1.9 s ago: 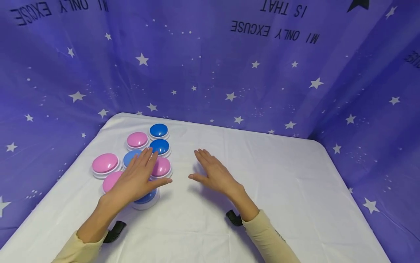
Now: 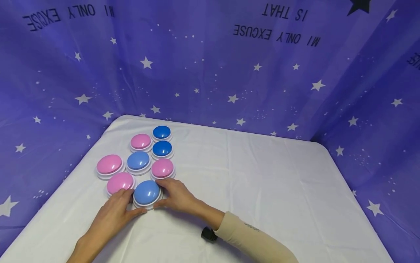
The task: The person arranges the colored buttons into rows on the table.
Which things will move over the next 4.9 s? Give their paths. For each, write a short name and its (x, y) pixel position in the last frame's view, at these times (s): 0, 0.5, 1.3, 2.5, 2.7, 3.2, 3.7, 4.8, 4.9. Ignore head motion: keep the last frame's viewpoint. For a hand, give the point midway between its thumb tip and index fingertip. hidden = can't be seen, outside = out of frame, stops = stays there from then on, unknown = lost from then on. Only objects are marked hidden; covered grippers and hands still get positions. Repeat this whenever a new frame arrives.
light blue button: (147, 194) (148, 193) (164, 173) (235, 163) (247, 165) (271, 173) (276, 176) stops
left hand: (139, 206) (140, 204) (154, 178) (229, 166) (242, 168) (265, 177) (271, 182) (269, 180) (267, 176)
right hand: (153, 194) (153, 193) (168, 174) (240, 166) (253, 168) (277, 175) (283, 179) (284, 179) (284, 176)

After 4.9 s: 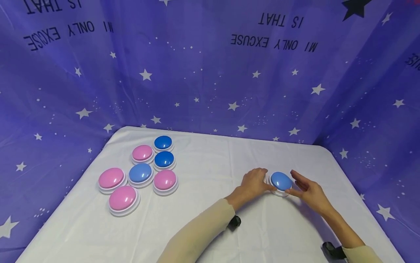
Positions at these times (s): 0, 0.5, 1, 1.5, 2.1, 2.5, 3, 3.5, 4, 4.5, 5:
pink button: (165, 181) (165, 181) (165, 181) (165, 181) (165, 181) (165, 181) (167, 182) (167, 181) (185, 171) (216, 169) (238, 173)
left hand: (271, 182) (258, 170) (218, 167) (177, 174) (157, 184) (157, 190) (158, 191) (159, 189) (177, 174) (209, 172) (232, 176)
right hand: (288, 182) (275, 169) (234, 165) (204, 171) (178, 181) (172, 182) (167, 185) (168, 183) (189, 171) (220, 171) (242, 176)

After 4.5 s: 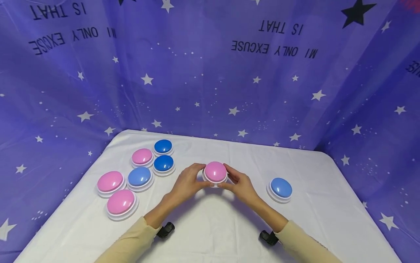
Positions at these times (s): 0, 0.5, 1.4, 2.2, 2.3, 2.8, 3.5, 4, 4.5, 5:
pink button: (215, 173) (237, 177) (253, 183) stops
left hand: (209, 176) (232, 181) (247, 187) (246, 188) (246, 188) (241, 182) (189, 158) (157, 168) stops
right hand: (220, 175) (242, 180) (258, 186) (258, 188) (258, 187) (258, 183) (217, 164) (181, 164) (171, 165) (170, 167)

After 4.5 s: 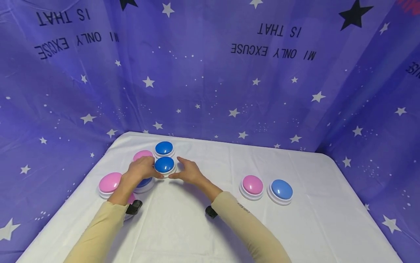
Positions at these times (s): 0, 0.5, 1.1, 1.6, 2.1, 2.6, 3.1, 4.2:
dark blue button: (165, 166) (166, 166) (166, 165) (185, 159) (207, 169) (219, 180) (222, 186) (223, 186)
left hand: (156, 174) (157, 172) (158, 171) (178, 164) (200, 173) (211, 184) (216, 189) (217, 190)
right hand: (171, 167) (171, 168) (168, 166) (188, 161) (211, 171) (222, 182) (226, 188) (227, 188)

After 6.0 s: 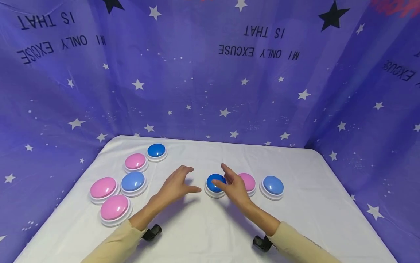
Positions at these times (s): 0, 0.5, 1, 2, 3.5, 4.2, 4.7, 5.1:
pink button: (115, 210) (115, 210) (115, 210) (115, 209) (179, 181) (187, 183) stops
left hand: (195, 181) (133, 192) unknown
right hand: (217, 174) (175, 180) (130, 202) (120, 208) (184, 181) (191, 184) stops

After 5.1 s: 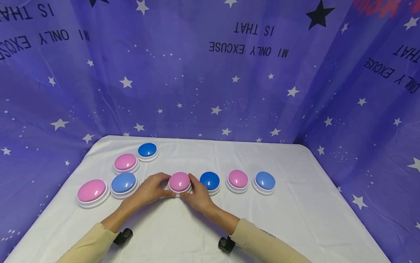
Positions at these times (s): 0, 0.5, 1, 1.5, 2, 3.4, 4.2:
light blue button: (124, 184) (124, 184) (124, 184) (123, 184) (124, 184) (179, 204) (175, 210)
left hand: (172, 188) (168, 185) (127, 183) (112, 195) (116, 193) (171, 209) (170, 216)
right hand: (183, 185) (181, 178) (147, 176) (131, 182) (128, 183) (183, 204) (182, 211)

